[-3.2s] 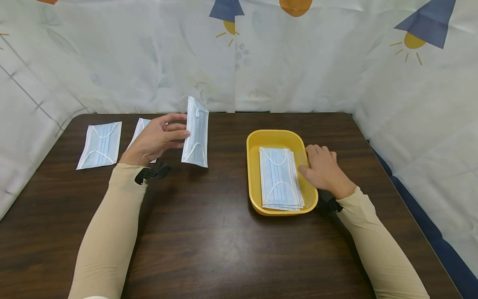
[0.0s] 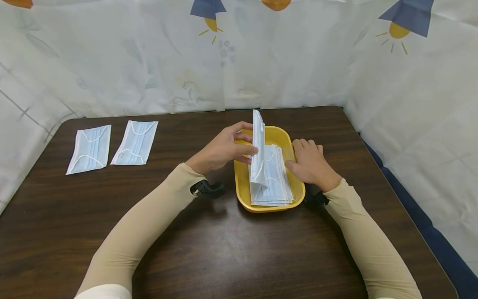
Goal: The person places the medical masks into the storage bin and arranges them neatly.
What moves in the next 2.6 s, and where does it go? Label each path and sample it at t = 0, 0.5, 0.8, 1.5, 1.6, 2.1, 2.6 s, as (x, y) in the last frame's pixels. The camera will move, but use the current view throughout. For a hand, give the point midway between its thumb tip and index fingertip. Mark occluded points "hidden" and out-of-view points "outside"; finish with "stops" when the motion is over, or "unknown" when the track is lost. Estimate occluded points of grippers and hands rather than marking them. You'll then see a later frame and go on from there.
light blue medical mask: (258, 149) (270, 156) (268, 164) (269, 170) (270, 171) (267, 174) (267, 174)
left hand: (251, 139) (263, 148) (256, 152) (252, 162) (253, 166) (243, 159) (231, 142)

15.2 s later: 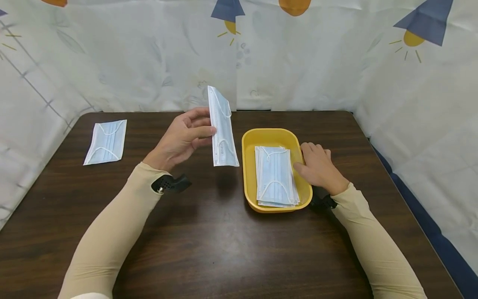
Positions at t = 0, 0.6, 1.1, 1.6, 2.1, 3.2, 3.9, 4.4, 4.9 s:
light blue medical mask: (223, 129) (246, 140) (266, 156) (269, 167) (274, 169) (279, 171) (281, 172) (279, 174) (278, 176)
left hand: (207, 120) (236, 132) (259, 145) (262, 155) (268, 157) (267, 153) (266, 156) (259, 153) (246, 149)

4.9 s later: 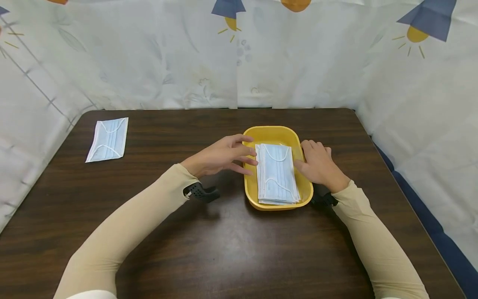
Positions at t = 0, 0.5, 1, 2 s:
left hand: (247, 147) (224, 138) (190, 126) (119, 125)

